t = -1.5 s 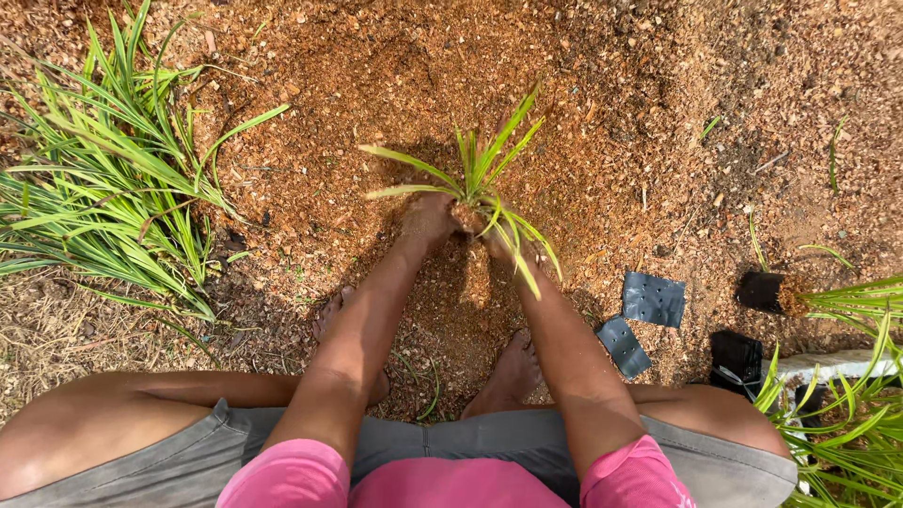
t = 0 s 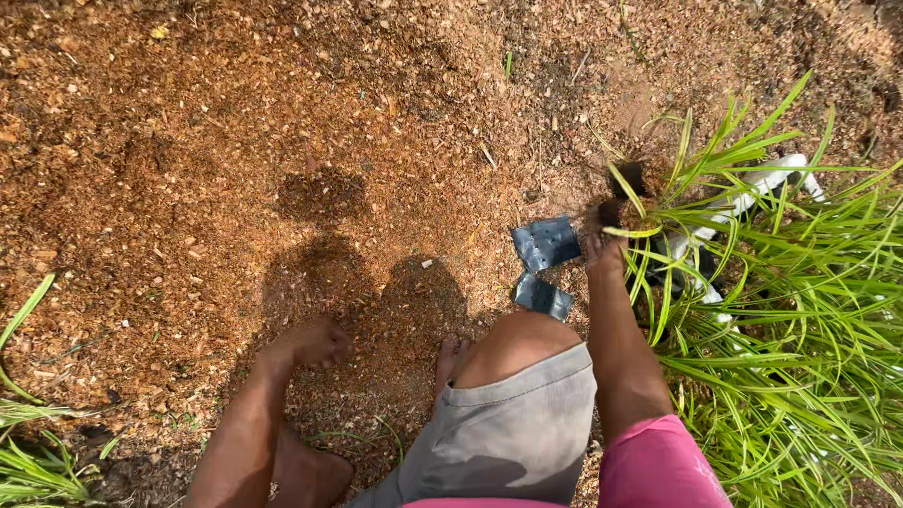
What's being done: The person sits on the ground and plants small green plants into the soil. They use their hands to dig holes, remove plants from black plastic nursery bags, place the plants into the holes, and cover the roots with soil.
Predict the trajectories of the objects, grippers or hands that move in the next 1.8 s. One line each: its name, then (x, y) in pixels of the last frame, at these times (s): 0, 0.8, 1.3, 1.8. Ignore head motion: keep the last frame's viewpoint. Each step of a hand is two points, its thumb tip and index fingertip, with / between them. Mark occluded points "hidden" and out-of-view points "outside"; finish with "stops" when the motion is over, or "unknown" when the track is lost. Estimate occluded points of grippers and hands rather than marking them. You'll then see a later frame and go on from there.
empty black plastic nursery bag: (547, 243) (542, 220) (375, 289) (315, 351)
left hand: (351, 339)/(350, 341) (324, 291)/(318, 290) (344, 295)/(338, 240) (307, 346)/(303, 306)
right hand: (613, 222)/(607, 229) (553, 229)/(567, 229) (398, 257)/(392, 230) (368, 303)/(368, 296)

